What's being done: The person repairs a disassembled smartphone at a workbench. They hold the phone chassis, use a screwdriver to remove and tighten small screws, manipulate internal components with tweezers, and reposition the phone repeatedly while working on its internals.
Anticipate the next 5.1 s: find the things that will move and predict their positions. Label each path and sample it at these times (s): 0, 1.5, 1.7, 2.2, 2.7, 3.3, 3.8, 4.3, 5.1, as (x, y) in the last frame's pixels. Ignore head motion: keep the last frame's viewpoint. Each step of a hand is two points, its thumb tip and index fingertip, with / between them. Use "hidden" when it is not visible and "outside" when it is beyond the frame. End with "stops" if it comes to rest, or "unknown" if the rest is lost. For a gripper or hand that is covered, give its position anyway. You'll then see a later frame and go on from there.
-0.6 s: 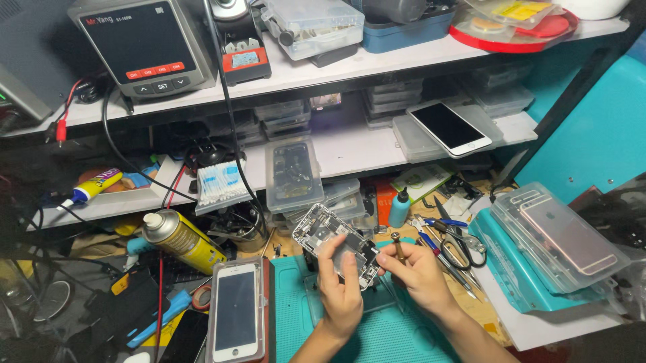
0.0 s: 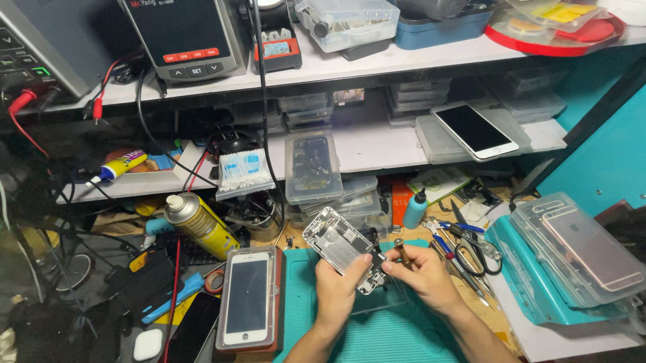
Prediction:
opened smartphone chassis: (345, 250) (340, 256) (339, 258) (335, 259) (331, 258) (337, 260) (331, 264) stops
bronze-handled precision screwdriver: (403, 254) (397, 247) (397, 247) (397, 254) (386, 271) (397, 271) (392, 283) (392, 289) (396, 282)
left hand: (367, 259)/(365, 251) (366, 263)/(370, 253) (365, 264)/(370, 257) (360, 263)/(360, 249) (357, 261)/(359, 248) (365, 262)/(363, 247) (360, 265)/(360, 253) (358, 267)/(357, 256) (359, 273)/(362, 264)
right hand: (389, 262)/(385, 259) (379, 259)/(372, 252) (377, 260)/(372, 253) (373, 266)/(369, 252) (368, 265)/(366, 257) (372, 262)/(375, 254) (369, 266)/(372, 260) (368, 269)/(374, 256) (369, 274)/(368, 264)

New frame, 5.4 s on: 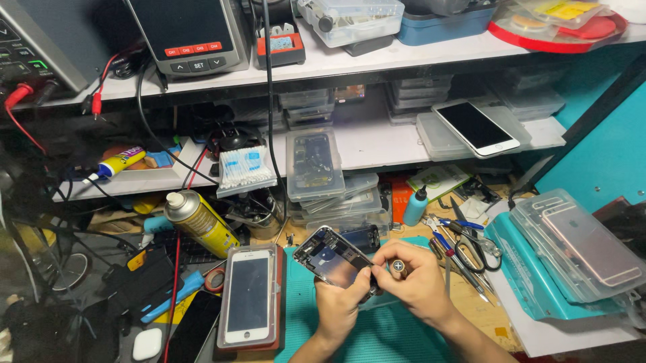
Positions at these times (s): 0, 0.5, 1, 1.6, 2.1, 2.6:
opened smartphone chassis: (337, 261) (352, 251) (359, 246) (358, 249) (321, 251) (345, 259)
bronze-handled precision screwdriver: (399, 268) (407, 248) (414, 244) (409, 244) (423, 244) (391, 250)
left hand: (368, 272)/(370, 265) (375, 258)/(380, 247) (381, 254)/(386, 246) (381, 257)/(386, 251) (331, 246)/(334, 240) (352, 255)/(356, 252)
right hand: (375, 271)/(378, 269) (385, 258)/(384, 255) (394, 254)/(389, 251) (388, 256)/(386, 251) (437, 215)/(413, 232) (373, 252)/(368, 250)

